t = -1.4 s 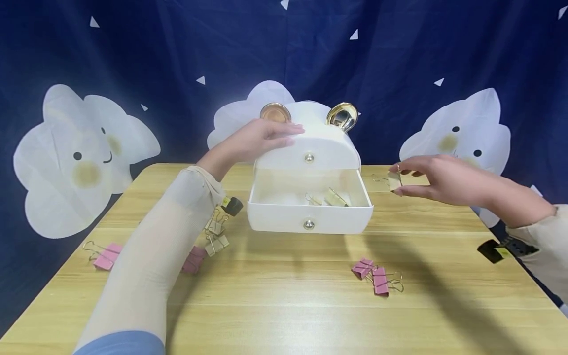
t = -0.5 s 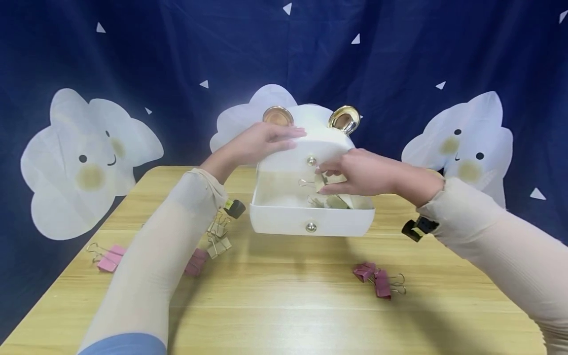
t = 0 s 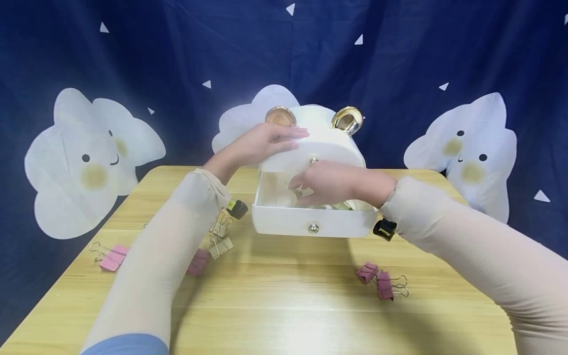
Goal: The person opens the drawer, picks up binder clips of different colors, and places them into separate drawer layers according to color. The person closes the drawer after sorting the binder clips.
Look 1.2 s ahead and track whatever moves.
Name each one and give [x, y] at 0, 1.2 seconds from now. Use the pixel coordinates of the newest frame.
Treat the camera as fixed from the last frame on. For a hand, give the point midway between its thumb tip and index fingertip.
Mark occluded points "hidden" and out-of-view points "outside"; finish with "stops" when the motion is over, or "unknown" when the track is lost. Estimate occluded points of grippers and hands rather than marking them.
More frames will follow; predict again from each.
right hand: [293, 199] [327, 143]

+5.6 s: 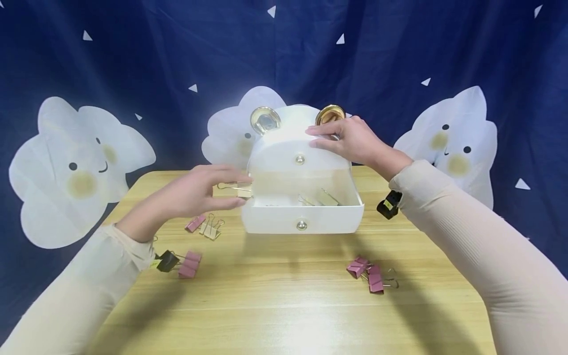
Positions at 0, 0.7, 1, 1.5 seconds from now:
pale yellow binder clip: [243, 190] [281, 193] [283, 199] [284, 200]
left hand: [244, 193] [280, 197] [285, 202] [280, 191]

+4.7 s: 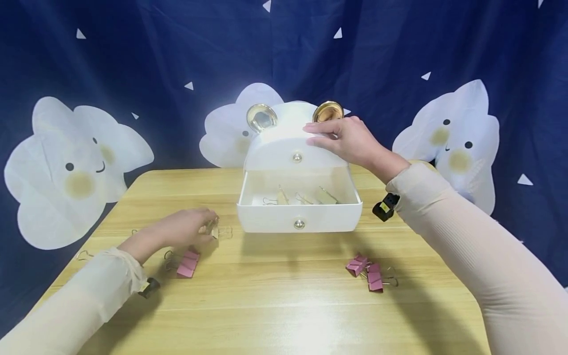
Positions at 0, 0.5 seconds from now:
pale yellow binder clip: [211, 230] [209, 197]
left hand: [213, 233] [209, 199]

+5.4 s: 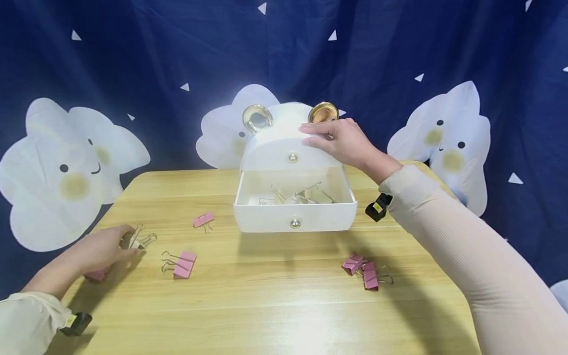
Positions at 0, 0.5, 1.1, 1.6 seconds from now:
pale yellow binder clip: [131, 243] [139, 225] [158, 194] [195, 172]
left hand: [133, 241] [141, 223] [162, 193] [199, 174]

